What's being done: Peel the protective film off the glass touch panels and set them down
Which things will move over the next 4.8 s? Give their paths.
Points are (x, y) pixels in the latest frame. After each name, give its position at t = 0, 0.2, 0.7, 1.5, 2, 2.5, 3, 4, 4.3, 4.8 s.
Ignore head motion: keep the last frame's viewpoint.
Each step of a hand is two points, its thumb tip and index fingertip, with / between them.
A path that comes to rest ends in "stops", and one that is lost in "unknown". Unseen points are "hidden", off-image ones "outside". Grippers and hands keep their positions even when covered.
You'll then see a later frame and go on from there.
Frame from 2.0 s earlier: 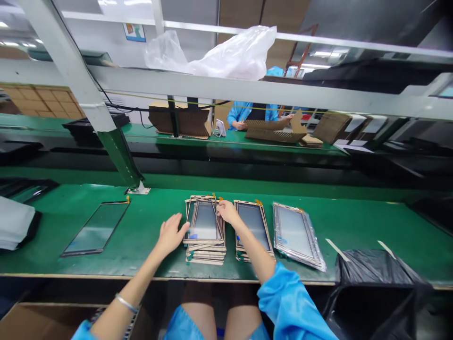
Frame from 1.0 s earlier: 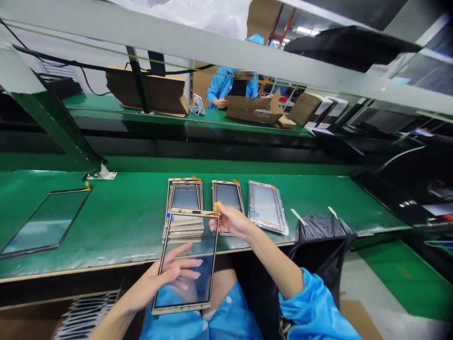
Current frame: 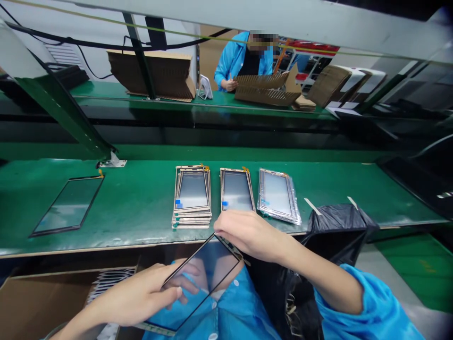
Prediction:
glass touch panel: (191, 285) (192, 284) (179, 280) (183, 290) (185, 260) (191, 205) (198, 214) (161, 219) (150, 221) (146, 226)
strip of tan backing film: hidden hidden (235, 245) (217, 224) (282, 226) (300, 289) hidden hidden hidden hidden
left hand: (182, 292)/(198, 278) (181, 291)/(200, 275) (176, 274)/(187, 265) (181, 288)/(192, 274) (183, 248)/(191, 239) (185, 210)/(188, 195) (200, 226)/(197, 207) (165, 232)/(155, 210) (159, 241)/(147, 217) (159, 252)/(144, 225)
right hand: (218, 229)/(219, 239) (222, 231)/(219, 237) (256, 252)/(257, 265) (217, 230)/(221, 235) (274, 247)/(260, 248) (311, 269)/(313, 286) (245, 245)/(241, 241) (212, 237)/(212, 239) (209, 238)/(210, 240) (215, 231)/(216, 247)

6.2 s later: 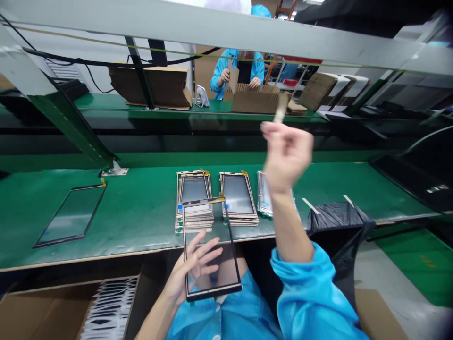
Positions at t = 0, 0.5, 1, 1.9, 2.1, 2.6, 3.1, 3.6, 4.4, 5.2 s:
glass touch panel: (210, 247) (210, 216) (190, 221) (130, 232) (129, 233) (129, 234) (146, 233) (215, 256) (219, 252) (220, 259)
strip of tan backing film: (281, 107) (305, 291) hidden hidden hidden hidden hidden hidden hidden hidden
left hand: (194, 249)/(203, 232) (196, 214)/(204, 203) (187, 229)/(191, 211) (162, 262)/(159, 241) (160, 266)/(156, 244) (162, 264)/(156, 242) (169, 260)/(167, 236) (206, 267)/(212, 242) (212, 275)/(218, 248) (213, 286)/(223, 253)
right hand: (278, 134)/(278, 134) (311, 285)/(311, 290) (244, 247)/(242, 243) (234, 248)/(233, 249) (235, 249)/(234, 252) (240, 251)/(235, 252) (245, 241)/(234, 240) (210, 209)/(200, 205) (215, 229)/(205, 226) (222, 239)/(206, 234)

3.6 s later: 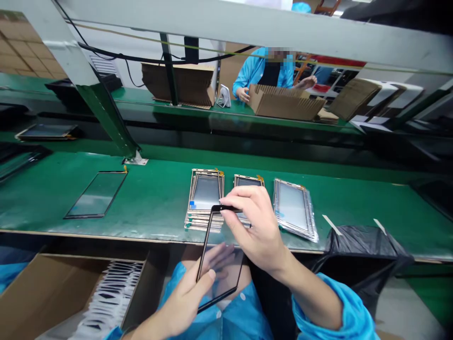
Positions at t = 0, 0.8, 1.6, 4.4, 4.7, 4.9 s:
glass touch panel: (223, 257) (227, 255) (227, 264) hidden (78, 198) (78, 198)
left hand: (214, 267)/(222, 242) (219, 277)/(227, 250) (220, 288)/(234, 256) unknown
right hand: (228, 210)/(219, 204) (230, 230)/(222, 226) (238, 243)/(223, 234) unknown

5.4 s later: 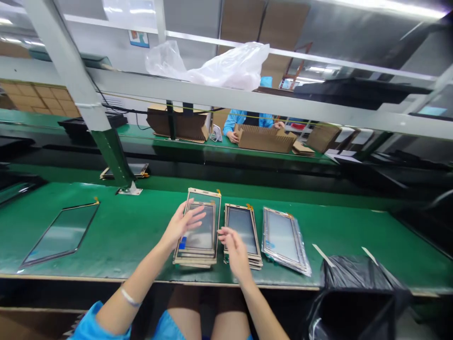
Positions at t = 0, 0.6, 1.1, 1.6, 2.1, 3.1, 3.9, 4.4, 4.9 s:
glass touch panel: (200, 225) (189, 292) (187, 316) (181, 319) (176, 331) (174, 327) (184, 239) (193, 247) (189, 248)
left hand: (194, 209)/(193, 201) (186, 257)/(189, 241) (188, 300)/(200, 279) (187, 297)/(198, 282) (183, 312)/(196, 291) (184, 304)/(200, 291) (183, 241)/(185, 225) (187, 245)/(188, 226) (183, 252)/(186, 230)
right hand: (226, 233)/(219, 230) (225, 239)/(226, 252) (219, 251)/(216, 253) (228, 266)/(225, 274) (220, 263)/(220, 269) (218, 270)/(215, 270) unknown

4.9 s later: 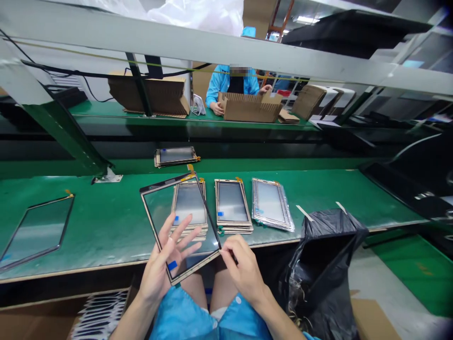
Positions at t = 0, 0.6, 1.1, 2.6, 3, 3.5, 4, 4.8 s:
glass touch panel: (180, 228) (207, 250) (163, 229) (100, 218) stops
stack of glass touch panels: (176, 156) (176, 156) (176, 156) (176, 156) (216, 145) (222, 150) (223, 148) (187, 211)
left hand: (171, 234)/(172, 213) (182, 248)/(196, 230) (168, 241)/(156, 216) (92, 206)/(86, 198) (195, 154)/(195, 157) (206, 151)/(206, 154) (212, 151)/(212, 152) (195, 222)/(203, 233)
right hand: (226, 250)/(223, 258) (270, 143)/(269, 149) (219, 249)/(218, 252) (322, 222)/(315, 226) (234, 151)/(235, 153) (232, 151)/(234, 154) (234, 146)/(236, 150) (188, 184)/(188, 180)

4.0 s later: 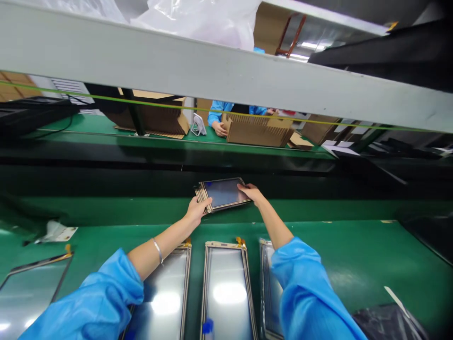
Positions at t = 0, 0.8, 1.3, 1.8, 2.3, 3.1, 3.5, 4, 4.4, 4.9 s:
stack of glass touch panels: (222, 194) (160, 299) (170, 287) stops
glass touch panel: hidden (239, 203) (246, 196) (249, 191) outside (233, 327) (230, 308) stops
glass touch panel: hidden hidden hidden hidden (159, 302) (159, 302) (159, 302) (161, 296) (162, 292) (162, 297)
left hand: (208, 196)/(208, 195) outside (232, 196)/(233, 198) (238, 202)/(240, 204) outside (207, 315)/(209, 289) (139, 318)/(141, 281) (136, 325)/(140, 284) (142, 298)/(146, 273) (154, 277)/(153, 246)
right hand: (238, 186)/(240, 190) (165, 255)/(169, 245) (259, 189)/(264, 189) (264, 181)/(265, 186) (221, 299)/(228, 292) outside (249, 305)/(248, 301) (192, 247)/(189, 248) (189, 253)/(192, 248) (179, 308)/(186, 278)

